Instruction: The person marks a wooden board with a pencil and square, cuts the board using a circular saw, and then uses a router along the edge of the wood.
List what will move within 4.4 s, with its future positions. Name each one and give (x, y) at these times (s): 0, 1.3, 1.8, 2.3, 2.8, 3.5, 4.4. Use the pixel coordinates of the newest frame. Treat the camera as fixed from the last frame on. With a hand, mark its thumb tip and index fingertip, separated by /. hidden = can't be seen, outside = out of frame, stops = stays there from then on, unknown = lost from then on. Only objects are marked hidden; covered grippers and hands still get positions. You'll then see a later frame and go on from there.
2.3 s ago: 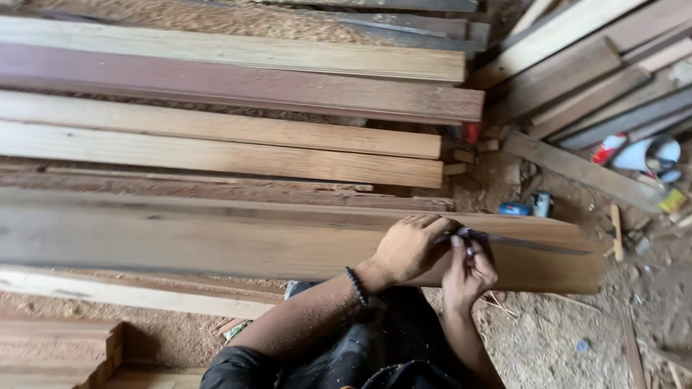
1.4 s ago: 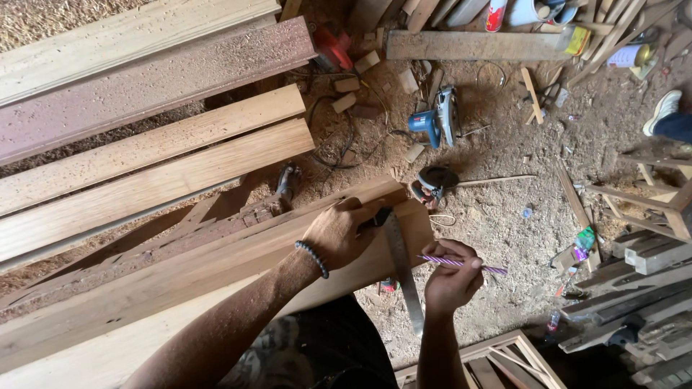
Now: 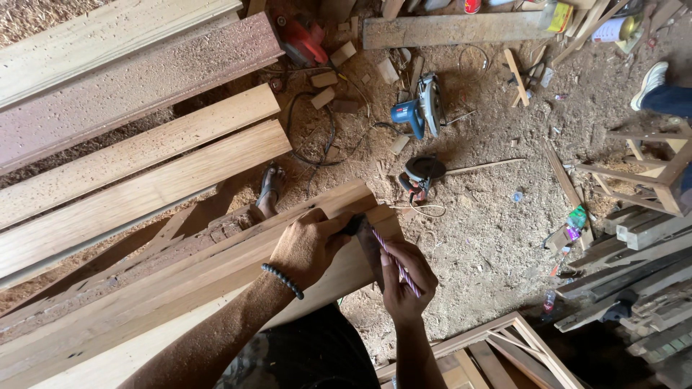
metal try square: (370, 245) (368, 263) (369, 264) (364, 251) (374, 260) (346, 236) (450, 157)
purple striped pencil: (397, 264) (406, 268) (403, 267) (382, 273) (403, 243) hidden (482, 191)
left hand: (349, 244)/(354, 218) (339, 252)/(345, 223) (341, 251)/(349, 225) (341, 250)/(349, 223) (342, 246)/(346, 227) (311, 298)/(306, 281) (358, 321)/(359, 314)
right hand: (387, 260)/(387, 252) (392, 259)/(397, 255) (389, 259)/(394, 253) (373, 270)/(373, 263) (384, 240)/(382, 243) (361, 281)/(371, 273) (465, 212)/(461, 213)

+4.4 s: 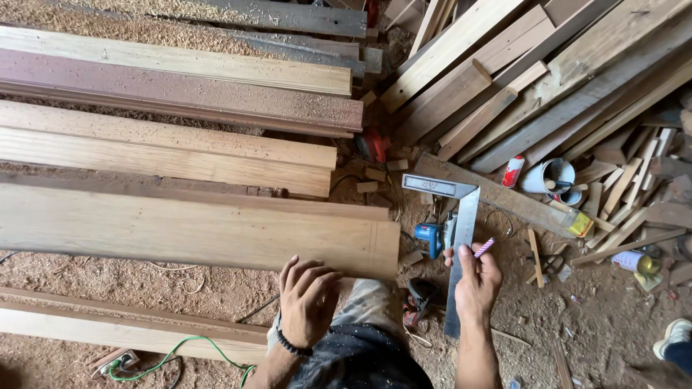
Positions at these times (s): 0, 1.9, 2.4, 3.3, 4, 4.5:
metal try square: (465, 221) (330, 127) (330, 127) (330, 127) (330, 127) hidden
purple striped pencil: (483, 249) (332, 117) (332, 117) (332, 117) (332, 117) hidden
blue circular saw: (435, 234) (435, 234) (451, 240) (459, 231) (517, 165) (472, 139)
left hand: (337, 288)/(342, 281) (413, 204)/(411, 177) (447, 244)/(446, 239) (415, 247)/(407, 241) (446, 218)/(447, 216) (450, 224)/(443, 209)
right hand: (465, 254)/(461, 256) (421, 215)/(424, 208) (432, 257)/(444, 246) (458, 243)/(457, 252) (569, 193)/(544, 170) (579, 164)/(523, 152)

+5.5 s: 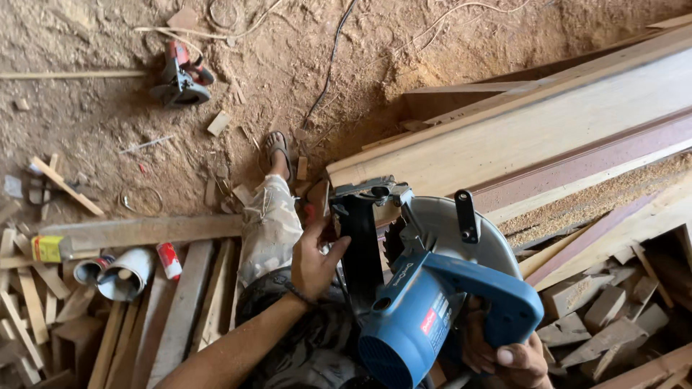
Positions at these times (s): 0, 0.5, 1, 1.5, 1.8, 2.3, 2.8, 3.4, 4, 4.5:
blue circular saw: (435, 286) (432, 276) (434, 277) (430, 277) (432, 273) (428, 271) (428, 269) (427, 265) (426, 260) (425, 255)
left hand: (348, 244)/(339, 220) (343, 238)/(333, 223) (342, 236)/(333, 218) (341, 235)/(330, 218) (342, 234)/(332, 220) (342, 233)/(332, 217) (342, 231)/(332, 217) (340, 228)/(331, 213) (339, 225)/(331, 209) (337, 221)/(329, 205)
right hand: (504, 359)/(468, 311) (552, 313)/(467, 294) (555, 310)/(484, 300) (550, 305)/(481, 299) (551, 305)/(480, 299) (549, 301)/(478, 295) (548, 299)/(479, 293) (548, 291)/(477, 287) (548, 285)/(479, 281) (550, 279)/(479, 277)

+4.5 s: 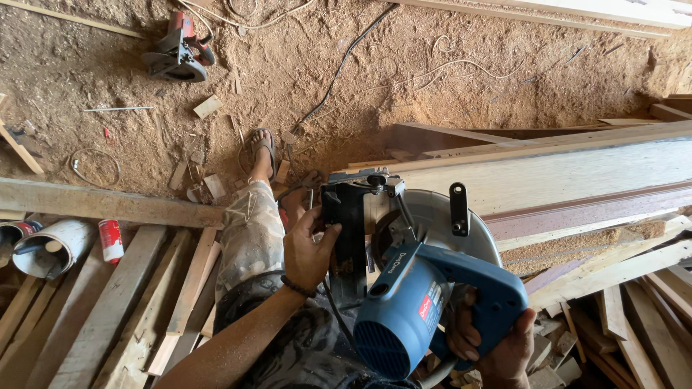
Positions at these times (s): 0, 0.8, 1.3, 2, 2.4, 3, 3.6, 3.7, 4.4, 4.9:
blue circular saw: (426, 279) (426, 273) (427, 269) (426, 264) (426, 259) (426, 251) (427, 244) (427, 243) (426, 238) (427, 231)
left hand: (339, 231)/(331, 214) (338, 224)/(332, 208) (338, 222)/(331, 205) (336, 216)/(329, 200) (336, 212)/(328, 195) (335, 205)/(328, 187) (335, 199)/(327, 182) (335, 198)/(327, 181) (333, 192)/(326, 177) (332, 184)/(325, 173)
right hand: (534, 320)/(468, 309) (537, 313)/(469, 302) (539, 309)/(470, 299) (541, 300)/(470, 292) (542, 295)/(472, 286) (546, 288)/(473, 279) (549, 280)/(475, 273) (548, 280)/(475, 273) (552, 277)/(477, 269) (560, 275)/(475, 261)

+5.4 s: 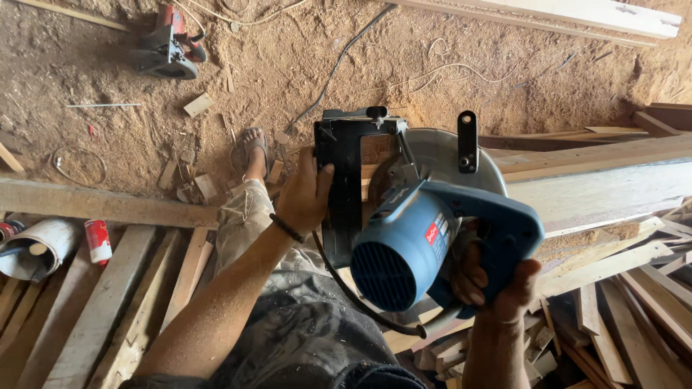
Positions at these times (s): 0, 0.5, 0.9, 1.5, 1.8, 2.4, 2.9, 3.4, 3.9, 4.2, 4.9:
blue circular saw: (424, 221) (384, 183) (371, 174) (423, 292) (335, 333) (213, 305) (223, 118) (240, 115) (197, 133) (202, 141) (202, 141)
red circular saw: (170, 48) (170, 48) (170, 48) (170, 48) (170, 48) (170, 48) (170, 48) (170, 48) (170, 48) (170, 48) (161, 59)
left hand: (334, 171)/(325, 160) (325, 163)/(309, 165) (318, 163)/(305, 158) (439, 213)/(431, 192) (416, 260)/(411, 244) (372, 282)/(372, 291) (364, 223)/(365, 206) (230, 133)/(232, 127) (208, 139)/(214, 135) (221, 109)/(223, 105) (185, 85)/(183, 91)
right hand: (536, 272)/(471, 258) (466, 237)/(454, 224) (451, 249)/(452, 230) outside/(486, 383) outside (185, 340)/(204, 334) (249, 133)/(235, 155) (241, 119)/(236, 119) (215, 143)/(203, 149) (216, 114)/(210, 121) (189, 87)/(189, 77)

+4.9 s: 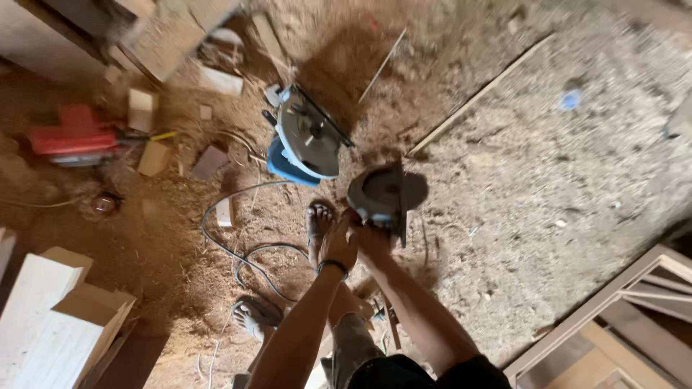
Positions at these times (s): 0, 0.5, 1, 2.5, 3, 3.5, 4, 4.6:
red circular saw: (385, 200) (391, 375) outside outside outside outside outside outside
left hand: (357, 240)/(352, 219) outside outside outside outside outside outside outside
right hand: (352, 230)/(359, 237) outside unknown

